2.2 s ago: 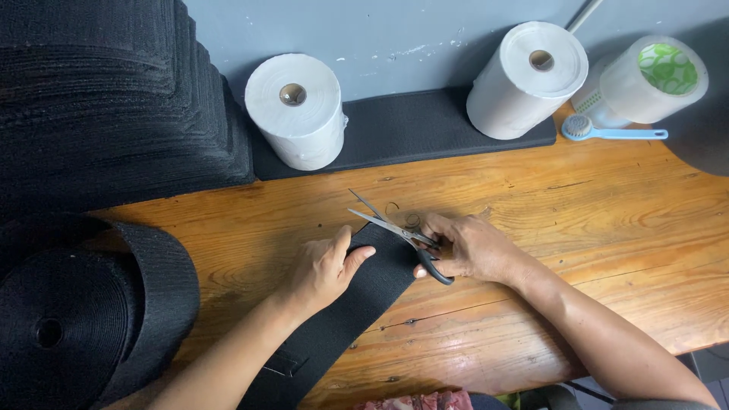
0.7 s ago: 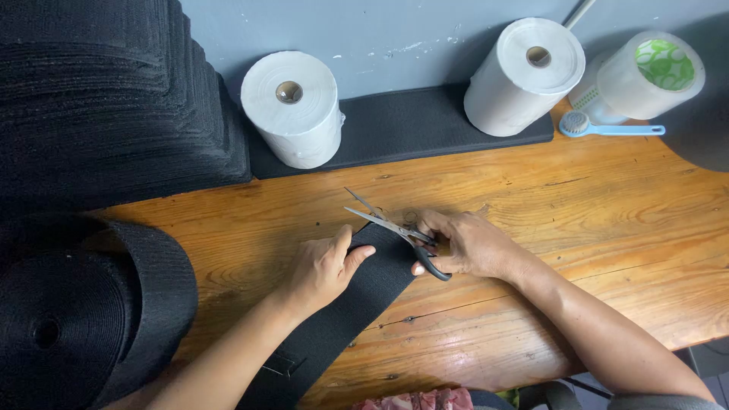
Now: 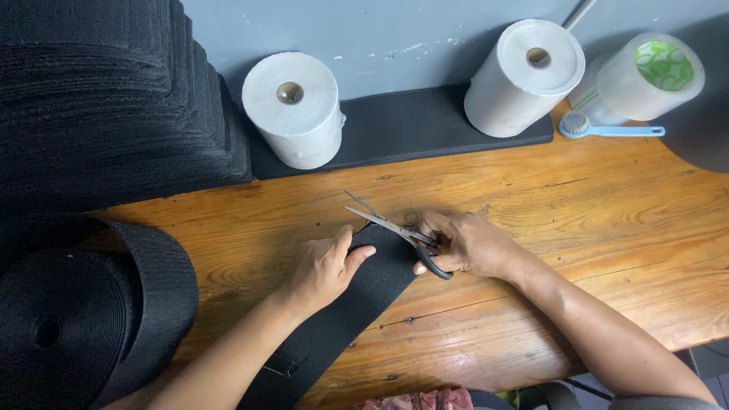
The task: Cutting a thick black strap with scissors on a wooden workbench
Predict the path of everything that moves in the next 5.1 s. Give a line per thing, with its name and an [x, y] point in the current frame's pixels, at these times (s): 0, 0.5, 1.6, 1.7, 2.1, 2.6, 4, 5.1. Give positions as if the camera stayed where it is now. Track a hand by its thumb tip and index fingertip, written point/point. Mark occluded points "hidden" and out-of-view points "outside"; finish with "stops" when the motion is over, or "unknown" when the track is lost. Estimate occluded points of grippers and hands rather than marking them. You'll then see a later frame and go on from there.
black-handled scissors: [404, 233] [404, 233] [404, 234] [404, 233] [405, 233] [403, 233] [404, 233] [433, 231]
thick black strap piece: [335, 313] [336, 312] [337, 314] [337, 313] [338, 312] [337, 313] [338, 314] [325, 299]
left hand: [371, 247]/[351, 246] [373, 248]/[350, 249] [373, 248]/[352, 248] [373, 248]/[353, 248] [373, 248]/[354, 246] [373, 249]/[354, 248] [375, 248]/[354, 249] [342, 233]/[324, 225]
right hand: [416, 270]/[429, 243] [414, 270]/[426, 243] [415, 272]/[425, 243] [415, 272]/[425, 243] [417, 267]/[429, 243] [416, 269]/[427, 242] [415, 266]/[429, 246] [441, 266]/[456, 252]

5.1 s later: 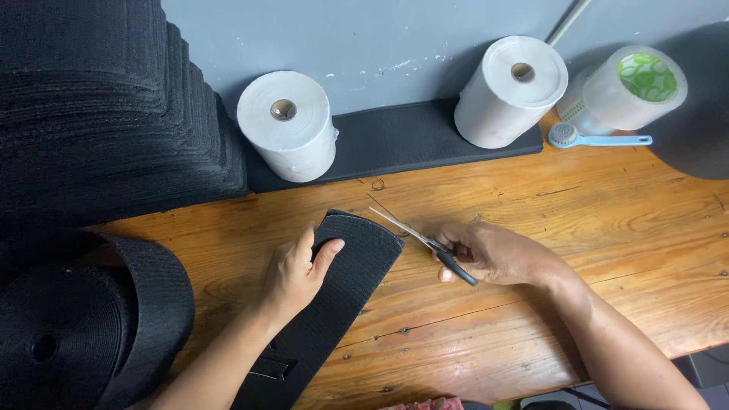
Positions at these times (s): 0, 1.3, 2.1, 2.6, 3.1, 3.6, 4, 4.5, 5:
black-handled scissors: [425, 240] [433, 250] [431, 258] [429, 259] [426, 256] stops
left hand: [336, 244]/[318, 236] [343, 233]/[332, 242] [341, 239]/[324, 244] [345, 239]/[327, 238] [343, 238]/[326, 243] [342, 237]/[323, 241] [342, 239]/[325, 233] stops
right hand: [433, 275]/[448, 261] [440, 285]/[461, 273] [437, 289]/[455, 287] [435, 285]/[451, 287] [434, 284]/[450, 289] [436, 283]/[447, 289] [436, 281]/[447, 289] [438, 282]/[451, 291] [433, 281]/[448, 285]

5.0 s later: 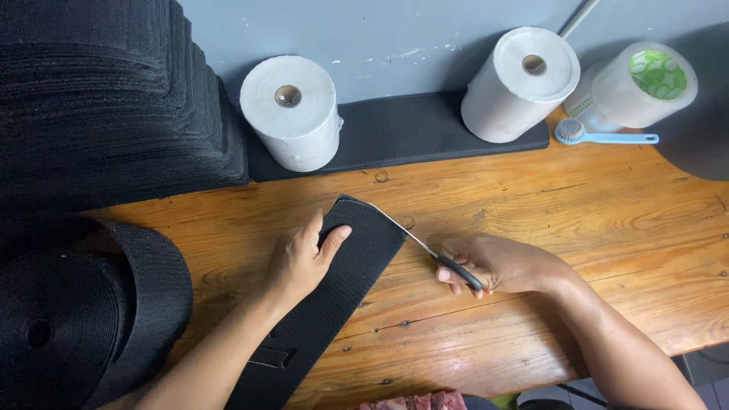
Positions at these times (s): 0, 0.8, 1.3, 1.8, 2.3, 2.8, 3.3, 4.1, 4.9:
right hand: [436, 275]/[450, 280] [437, 277]/[455, 281] [429, 278]/[453, 267] [428, 278]/[459, 265] [427, 286]/[453, 261] [434, 291]/[457, 274] [432, 283]/[456, 273] [433, 279]/[445, 276] [433, 278]/[449, 278]

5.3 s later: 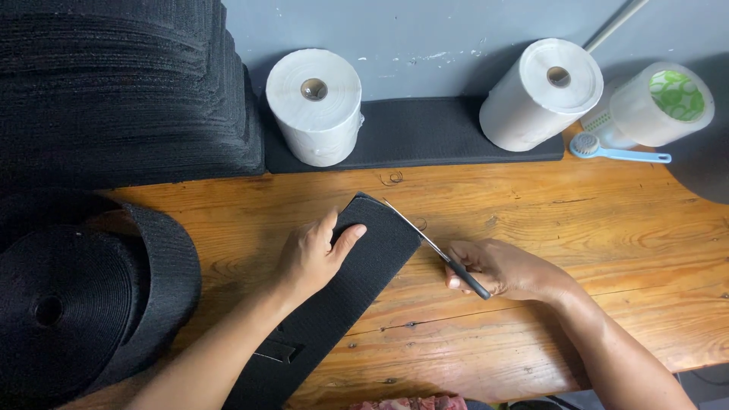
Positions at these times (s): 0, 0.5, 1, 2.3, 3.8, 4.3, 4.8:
right hand: [444, 285]/[463, 283] [440, 286]/[467, 271] [435, 286]/[467, 270] [435, 283]/[464, 265] [436, 278]/[461, 261] stops

